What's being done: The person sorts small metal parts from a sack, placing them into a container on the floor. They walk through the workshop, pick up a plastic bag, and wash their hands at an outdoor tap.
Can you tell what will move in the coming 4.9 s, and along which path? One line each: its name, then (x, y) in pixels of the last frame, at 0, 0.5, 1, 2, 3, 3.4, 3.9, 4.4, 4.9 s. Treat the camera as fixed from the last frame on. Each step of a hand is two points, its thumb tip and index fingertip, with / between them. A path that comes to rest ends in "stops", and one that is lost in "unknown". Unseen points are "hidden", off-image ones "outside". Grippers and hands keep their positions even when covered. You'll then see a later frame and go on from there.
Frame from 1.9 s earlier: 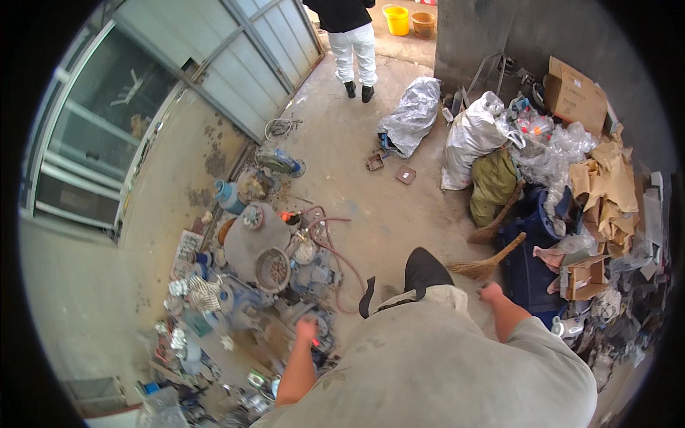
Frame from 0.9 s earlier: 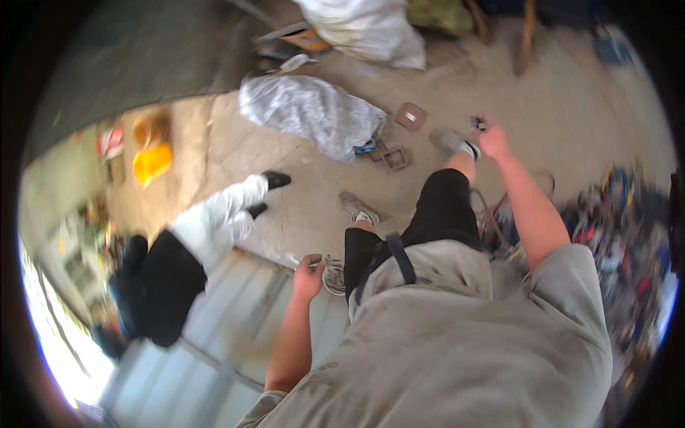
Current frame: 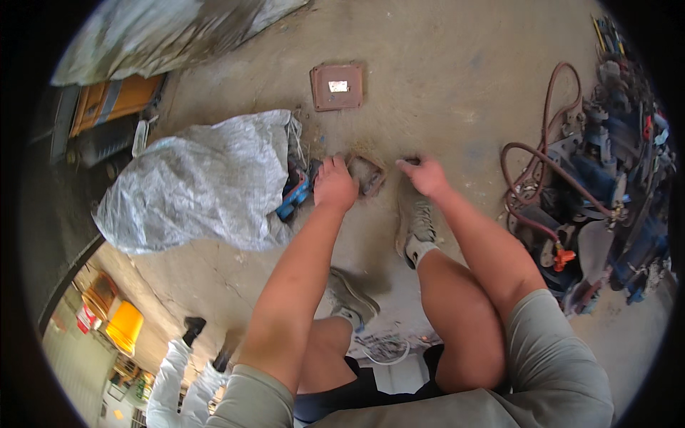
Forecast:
rusty square metal frame: (364, 177) (366, 164) (358, 197) (354, 206) (353, 207) (353, 205) (359, 208) (361, 207) (418, 138)
small metal ring fitting: (411, 162) (422, 149) (394, 177) (389, 187) (386, 187) (384, 183) (384, 181) (387, 187) hidden
left hand: (355, 179)/(338, 160) (342, 162)/(333, 152) (327, 191)/(330, 171) (320, 198)/(316, 171) (322, 198)/(322, 178) (318, 194)/(320, 175) (326, 195)/(326, 174) (328, 196)/(326, 173) (261, 173)/(245, 166)
right hand: (399, 164)/(406, 158) (414, 158)/(411, 146) (402, 191)/(398, 168) (394, 183)/(390, 185) (389, 183)/(385, 163) (387, 183)/(384, 160) (388, 175)/(382, 160) (384, 172)/(376, 163) (429, 127)/(433, 119)

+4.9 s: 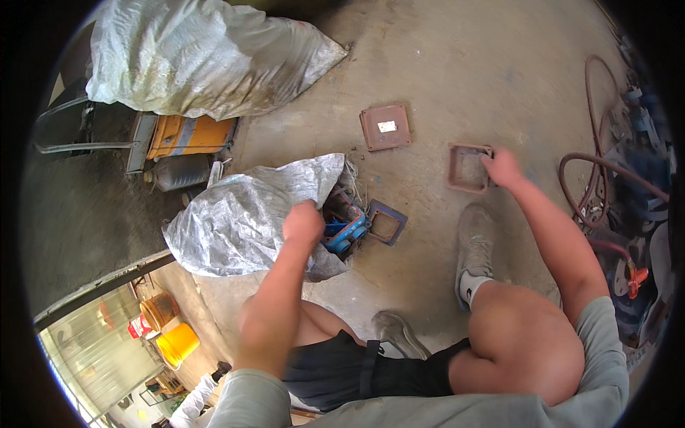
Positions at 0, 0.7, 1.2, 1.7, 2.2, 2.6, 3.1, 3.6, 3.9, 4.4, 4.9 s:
silver woven sack: (257, 217) (236, 230) (238, 230) (246, 228) (252, 231) (244, 233) (253, 232) (247, 233) (236, 234) (217, 241) (220, 245)
blue junction box with red interior: (347, 234) (307, 235) (313, 228) (353, 214) (330, 216) (322, 221) (420, 176) (434, 199) stops
blue plate on a metal base: hidden hidden (313, 226) (349, 215) (326, 211) (293, 249) (413, 176) (423, 194) stops
left hand: (320, 210)/(306, 203) (240, 228)/(239, 227) (224, 220)/(222, 216) (267, 223)/(265, 224) (270, 233)/(269, 242) (263, 231)/(262, 241) (249, 238)/(252, 246) (239, 241)/(241, 241) (212, 241)/(210, 233) (190, 260)/(182, 248) (232, 277)/(224, 260)
right hand: (481, 158)/(485, 150) (320, 237)/(310, 231) (338, 257)/(343, 240) (387, 251)/(371, 235) (357, 257)/(351, 228) (354, 272)/(349, 228) (442, 220)/(436, 200) (418, 243)/(409, 225) (277, 228)/(257, 216) (247, 207)/(243, 202) (281, 236)/(277, 233)

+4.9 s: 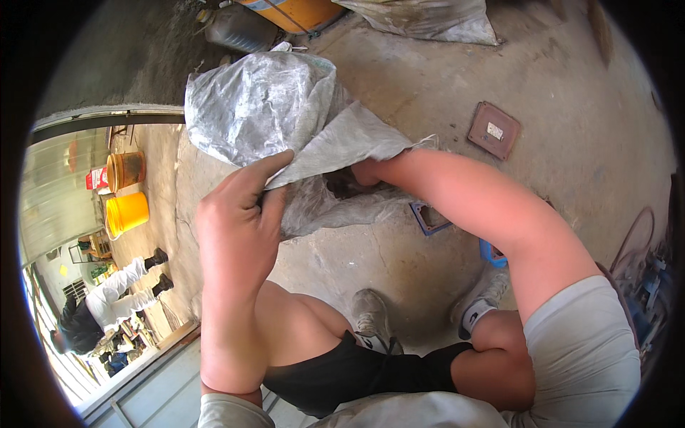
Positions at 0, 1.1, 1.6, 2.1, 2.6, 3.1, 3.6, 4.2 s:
silver woven sack: (294, 134) (299, 127) (294, 112) (320, 122) (331, 130) (341, 127) (348, 126) (360, 121)
rusty junction box with two ports: hidden hidden (434, 169) (507, 157) (559, 167) (563, 173) stops
blue junction box with red interior: (492, 253) (492, 253) (492, 253) (492, 253) (492, 253) (554, 234) (576, 251) (601, 303)
left hand: (284, 187)/(285, 158) (310, 162)/(313, 135) (306, 153)/(310, 126) (303, 157)/(309, 128) (313, 160)/(318, 136) (361, 148)/(351, 133) (386, 156)/(372, 134) (479, 308)/(498, 251)
right hand: (335, 161)/(328, 154) (362, 192)/(358, 180) (466, 182)/(464, 170) (533, 180)/(533, 173) (564, 195)/(564, 184) (488, 249)/(530, 199) (518, 214)/(538, 196) (559, 212)/(508, 217)

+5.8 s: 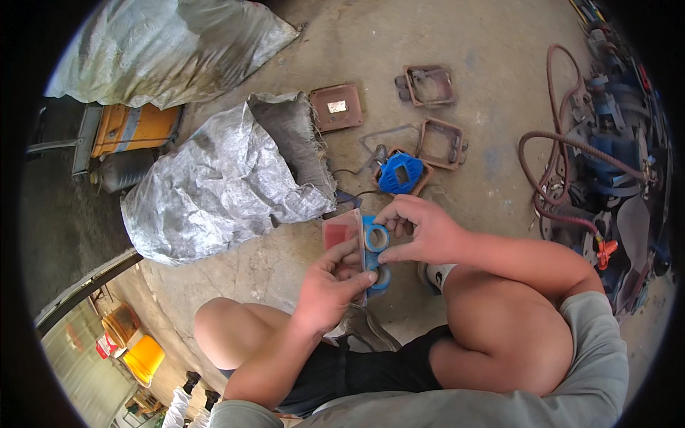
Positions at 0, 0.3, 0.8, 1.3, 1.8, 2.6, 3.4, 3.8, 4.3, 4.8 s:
blue junction box with red interior: (356, 248) (345, 247) (352, 251) (354, 247) (367, 266) (374, 275) (353, 270) (351, 263) (353, 240) (371, 247)
left hand: (373, 275)/(363, 239) (375, 279)/(363, 239) (373, 276)/(361, 238) (365, 272)/(356, 238) (364, 272)/(366, 256) (375, 278)/(375, 262) (354, 269)/(352, 248) (346, 262)/(345, 236) (350, 233)/(350, 212) (381, 253)/(382, 214)
right hand: (387, 255)/(382, 224) (389, 253)/(378, 226) (385, 255)/(383, 220) (383, 250)/(370, 211) (383, 258)/(368, 233) (391, 273)/(388, 244) (371, 262)/(372, 237) (363, 259)/(365, 225) (369, 244)/(366, 205) (394, 245)/(396, 207)

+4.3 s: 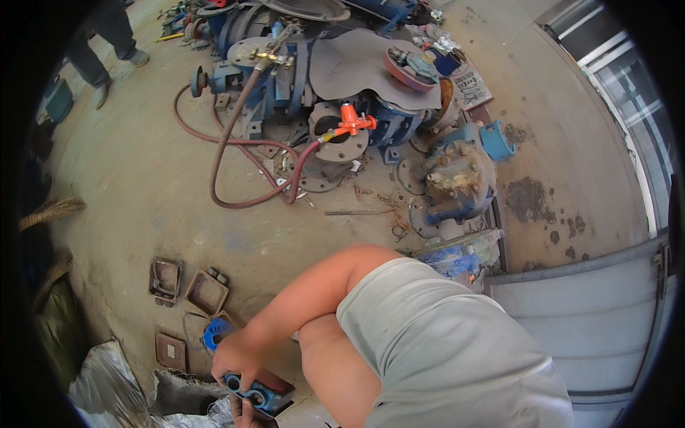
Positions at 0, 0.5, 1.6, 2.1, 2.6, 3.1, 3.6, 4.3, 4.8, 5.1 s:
silver woven sack: (187, 404) (187, 404) outside outside outside outside hidden outside outside outside
rusty junction box with two ports: (165, 280) (165, 280) (165, 280) (165, 280) (165, 280) (165, 280) (165, 280) (165, 280) (178, 263) (181, 265)
blue junction box with red interior: (260, 393) (252, 396) (205, 346) (215, 365) (222, 399) (229, 420) hidden hidden hidden hidden
left hand: (247, 399)/(238, 388) (254, 396)/(234, 378) (187, 412)/outside outside outside outside outside outside unknown
right hand: (251, 396)/(227, 384) (252, 385)/(226, 373) (209, 333)/(214, 330) (208, 344)/(222, 345) (196, 388)/(217, 390) (212, 419)/(220, 411) outside (213, 420)/(217, 420) (187, 259)/(193, 250) (187, 255)/(194, 245)

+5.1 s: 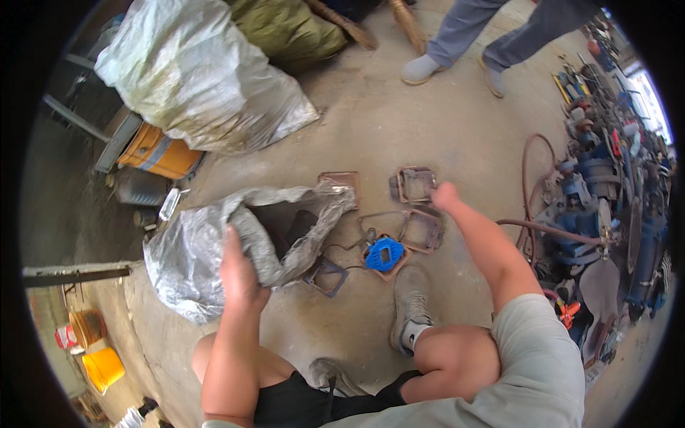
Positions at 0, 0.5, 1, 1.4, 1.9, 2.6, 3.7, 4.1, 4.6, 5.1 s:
silver woven sack: (236, 246) (234, 249) (233, 250) (233, 249) (235, 249) (234, 247) (234, 250) (222, 255) (211, 254) (227, 248)
rusty square metal frame: (422, 230) (422, 230) (422, 230) (422, 230) (442, 222) (301, 241) hidden hidden hidden hidden
rusty junction box with two ports: (414, 185) (374, 178) hidden hidden hidden hidden hidden hidden hidden hidden
blue plate on a metal base: (384, 255) (384, 255) (384, 255) (384, 255) (384, 255) (384, 255) (411, 213) (317, 235) hidden hidden
left hand: (228, 226)/(254, 220) (266, 220)/(279, 211) (266, 216)/(281, 211) (233, 225)/(255, 220) (239, 225)/(265, 220) (255, 220)/(281, 218) (249, 227)/(274, 223) (233, 227)/(258, 220) (206, 238)/(236, 226) (196, 246)/(221, 234)
right hand: (430, 193)/(439, 198) (403, 178)/(400, 179) (298, 217)/(299, 214) (385, 211)/(393, 172) (455, 211)/(455, 207) (316, 230)/(311, 223) (407, 207)/(400, 201) (303, 229)/(298, 235) (294, 239)/(288, 232) (344, 183)/(341, 170)

